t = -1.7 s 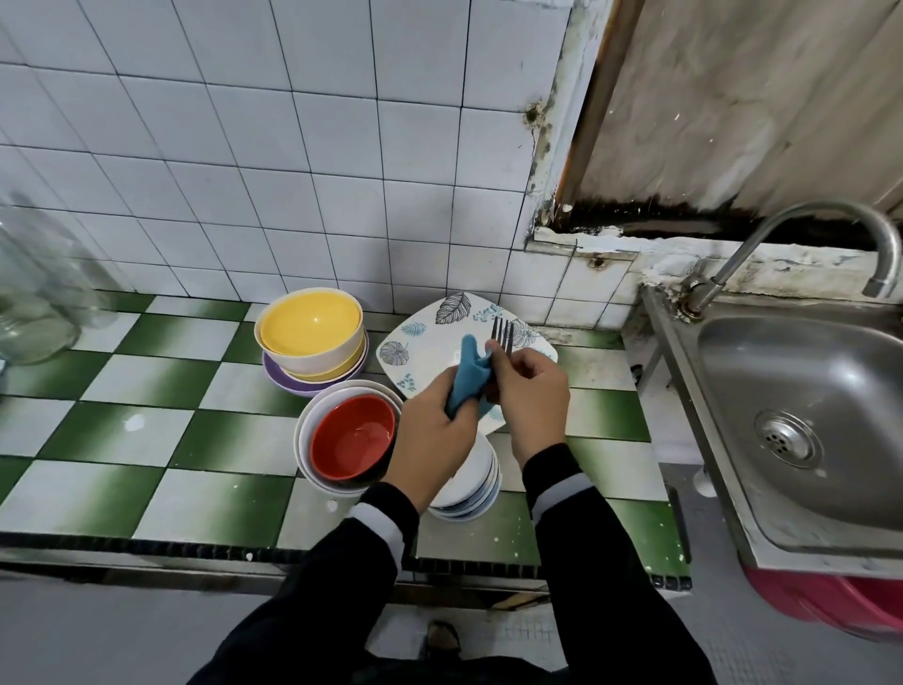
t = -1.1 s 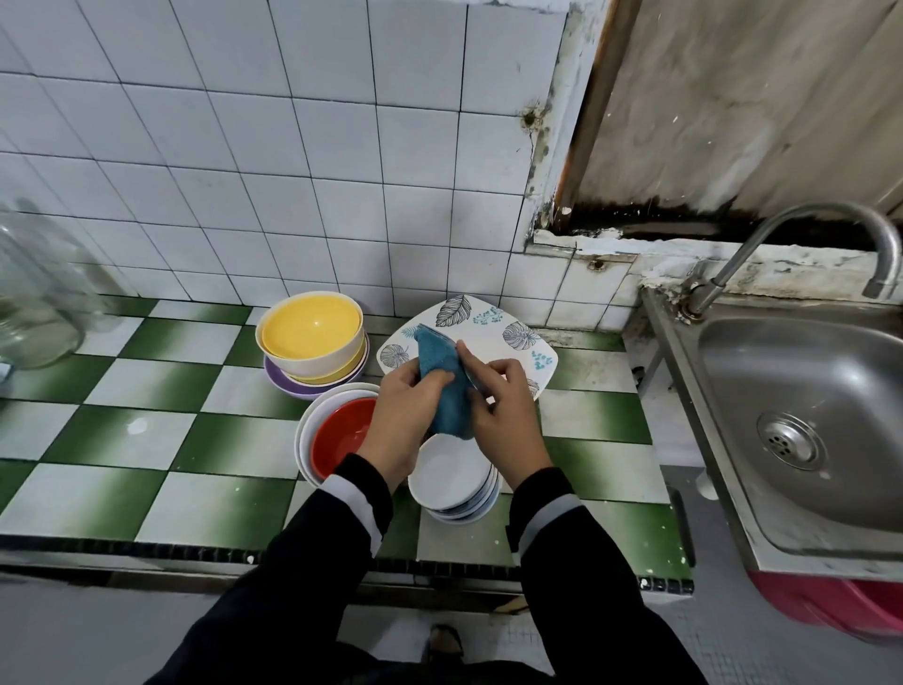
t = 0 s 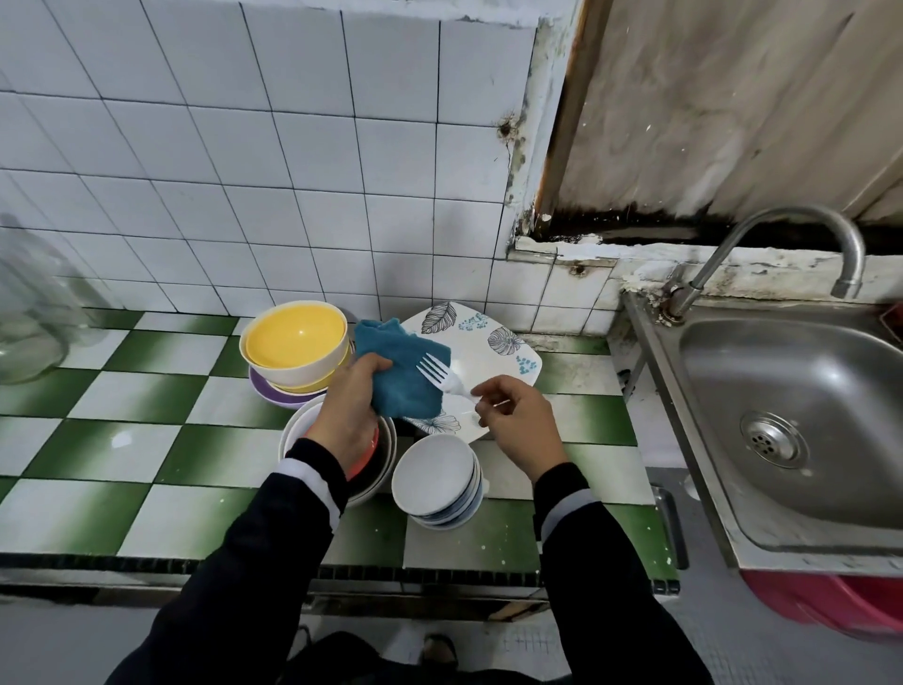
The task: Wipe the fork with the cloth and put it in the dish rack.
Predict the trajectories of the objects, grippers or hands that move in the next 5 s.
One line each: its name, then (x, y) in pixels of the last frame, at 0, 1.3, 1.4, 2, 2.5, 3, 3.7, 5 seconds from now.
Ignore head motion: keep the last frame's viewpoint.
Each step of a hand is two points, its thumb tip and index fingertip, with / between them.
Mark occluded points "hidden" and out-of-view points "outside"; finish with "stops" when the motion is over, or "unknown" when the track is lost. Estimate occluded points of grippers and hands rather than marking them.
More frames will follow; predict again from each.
metal fork: (454, 384) outside outside outside outside outside hidden hidden
blue cloth: (402, 367) (812, 505) (900, 544) outside outside outside outside (575, 604)
left hand: (388, 364)/(397, 343) (790, 507)/(805, 488) (883, 545)/(891, 525) outside outside outside outside (578, 635)/(563, 604)
right hand: (484, 405)/(473, 395) outside outside outside outside outside outside (685, 573)/(651, 535)

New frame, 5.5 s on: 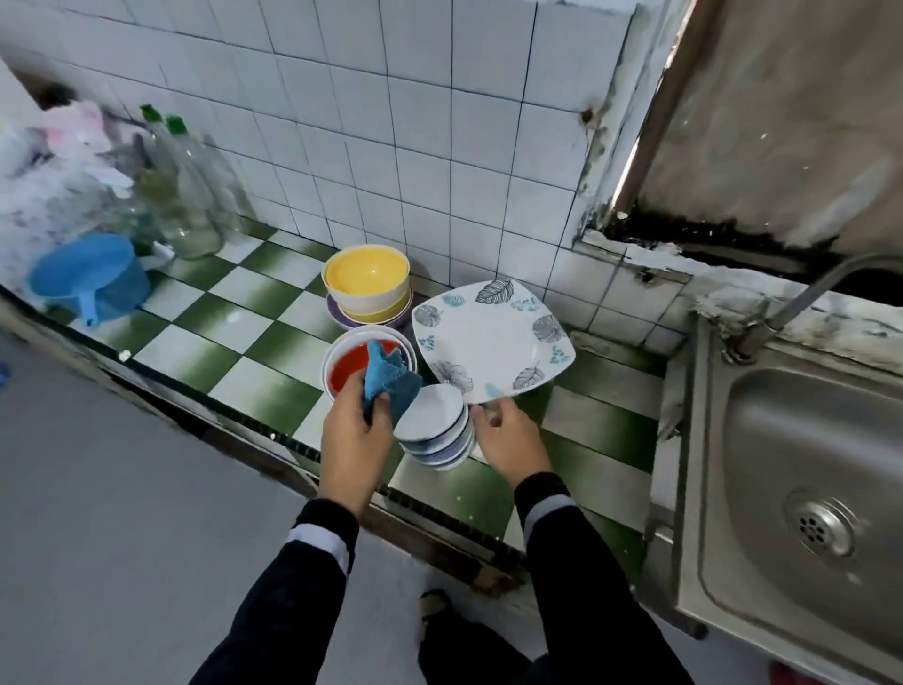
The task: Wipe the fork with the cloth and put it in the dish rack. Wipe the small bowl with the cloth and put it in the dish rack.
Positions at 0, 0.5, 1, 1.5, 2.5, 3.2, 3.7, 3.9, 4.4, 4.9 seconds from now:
blue cloth: (389, 380) (382, 327) (378, 315) (386, 320) (375, 329) (425, 320) (417, 332) (414, 331) (405, 312) (405, 317)
small white bowl with blue stripes: (430, 414) (426, 411) (423, 397) (439, 380) (454, 359) (408, 325) (425, 324) (422, 325) (406, 343) (401, 335)
left hand: (382, 391)/(380, 367) (373, 334)/(377, 326) (367, 324)/(376, 311) (380, 319)/(382, 299) (364, 315)/(371, 306) (423, 332)/(438, 326) (410, 361)/(436, 332) (410, 356)/(429, 350) (389, 289)/(418, 298) (414, 339)/(434, 323)
right hand: (473, 407)/(485, 413) (461, 407)/(475, 399) (468, 389)/(472, 389) (472, 373)/(483, 371) (469, 347)/(481, 355) (456, 324)/(415, 316) (456, 303)/(438, 311) (454, 305)/(437, 312) (422, 315)/(437, 327) (416, 315)/(435, 324)

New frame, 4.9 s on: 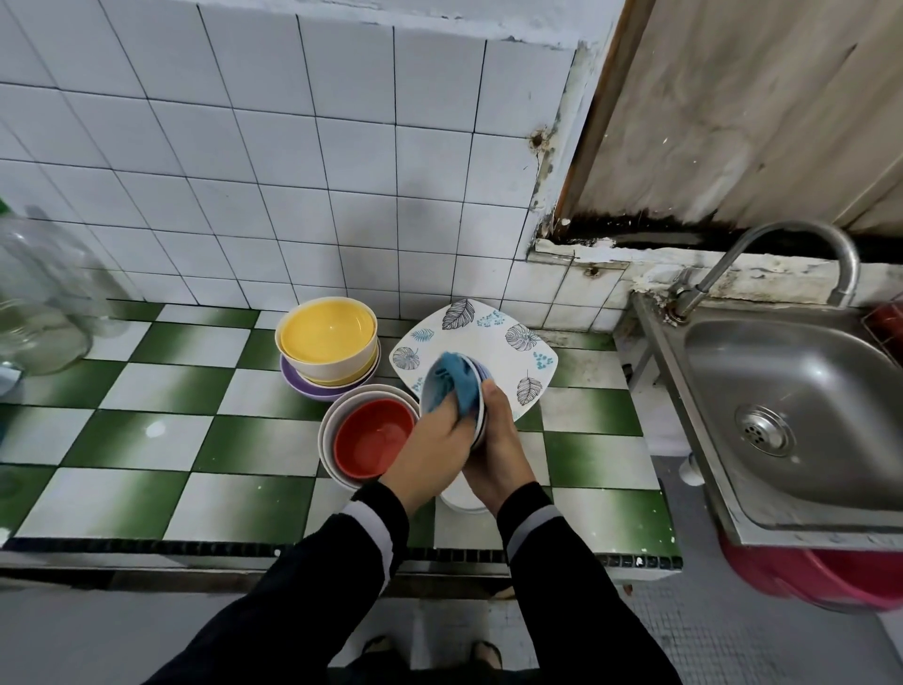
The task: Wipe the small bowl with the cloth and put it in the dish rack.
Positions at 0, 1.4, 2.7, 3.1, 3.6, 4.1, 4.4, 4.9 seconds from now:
blue cloth: (456, 381) (428, 374) (392, 373) (457, 400) (464, 394) (464, 393) (470, 402) (440, 367)
small white bowl with blue stripes: (454, 401) (460, 416) (473, 406) (464, 417) (472, 409) (457, 407) (463, 404) (475, 393)
left hand: (474, 402)/(491, 380) (446, 399)/(439, 400) (405, 381)/(409, 378) (448, 435)/(469, 394) (473, 390)/(480, 380) (459, 424)/(470, 399) (457, 424)/(479, 403) (441, 369)/(444, 350)
right hand: (475, 377)/(460, 375) (489, 386)/(443, 393) (510, 379)/(464, 382) (491, 387)/(447, 391) (487, 375)/(449, 380) (482, 377)/(444, 379) (490, 373)/(449, 384) (496, 359)/(455, 363)

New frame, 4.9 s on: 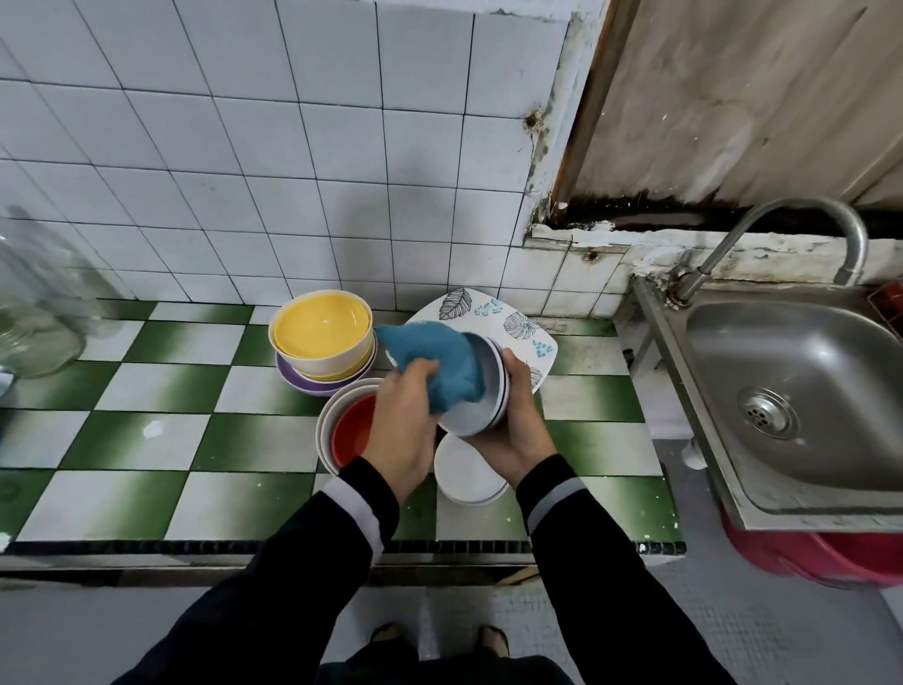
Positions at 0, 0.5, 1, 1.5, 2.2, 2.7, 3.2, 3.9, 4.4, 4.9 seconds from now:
blue cloth: (436, 360) (471, 393) (453, 390) (399, 404) (425, 337) (405, 367) (448, 356) (432, 353) (447, 358) (405, 386)
small white bowl with blue stripes: (473, 386) (462, 390) (469, 382) (467, 374) (468, 388) (468, 373) (475, 347) (460, 366) (466, 384) (463, 372)
left hand: (437, 362)/(440, 342) (466, 421)/(479, 397) (489, 414)/(472, 396) (412, 372)/(418, 367) (448, 344)/(454, 341) (418, 344)/(436, 340) (469, 379)/(459, 339) (455, 369)/(451, 342) (473, 381)/(467, 340) (403, 358)/(418, 351)
right hand: (494, 350)/(452, 355) (487, 358)/(449, 371) (501, 350)/(456, 369) (511, 368)/(491, 351) (473, 380)/(467, 376) (506, 354)/(500, 355) (476, 349)/(481, 349) (463, 365)/(474, 370) (465, 364)/(457, 369) (505, 348)/(498, 345)

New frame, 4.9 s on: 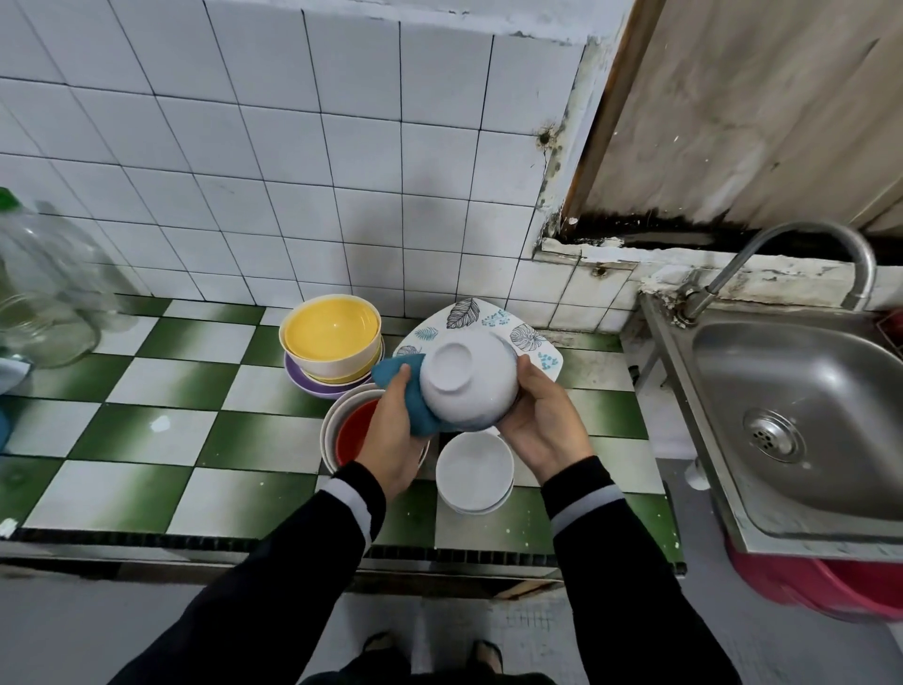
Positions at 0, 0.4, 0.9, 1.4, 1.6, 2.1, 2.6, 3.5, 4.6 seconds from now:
blue cloth: (411, 391) (450, 373) (418, 370) (427, 370) (458, 387) (411, 352) (410, 357) (458, 390) (462, 421)
small white bowl with blue stripes: (468, 380) (476, 357) (462, 412) (472, 369) (475, 380) (461, 403) (462, 414) (471, 400) (462, 403)
left hand: (410, 363)/(424, 357) (475, 398)/(462, 350) (433, 363)/(449, 358) (450, 383)/(447, 360) (465, 440)/(466, 363) (427, 368)/(424, 351) (437, 378)/(430, 355) (452, 427)/(457, 372) (456, 450)/(468, 445)
right hand: (510, 358)/(504, 354) (491, 359)/(491, 363) (481, 380)/(483, 387) (481, 363)/(488, 364) (482, 368)/(479, 363) (528, 378)/(524, 390) (504, 377)/(430, 403) (505, 373)/(452, 373) (482, 371)/(450, 381)

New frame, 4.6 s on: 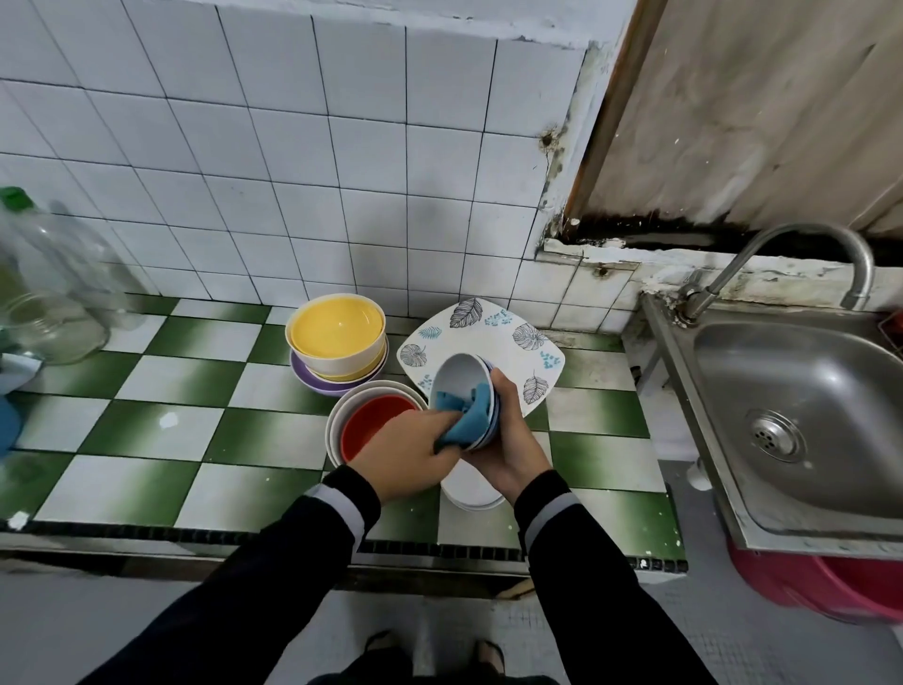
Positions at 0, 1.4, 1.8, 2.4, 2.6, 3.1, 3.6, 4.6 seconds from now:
blue cloth: (464, 417) (466, 407) (470, 418) (416, 411) (415, 414) (467, 363) (409, 356) (406, 364)
small white bowl with blue stripes: (464, 400) (469, 413) (469, 411) (472, 395) (477, 378) (474, 410) (468, 391) (464, 397)
left hand: (458, 445)/(470, 441) (458, 434)/(471, 416) (497, 460)/(482, 425) (446, 397)/(443, 380) (423, 392)/(420, 383) (466, 383)/(470, 345) (421, 354)/(428, 346) (419, 363)/(426, 357)
right hand: (484, 367)/(453, 379) (483, 382)/(458, 392) (499, 382)/(456, 392) (497, 403)/(485, 402) (519, 386)/(512, 370) (474, 393)/(458, 382) (508, 369)/(493, 357) (496, 371)/(484, 368)

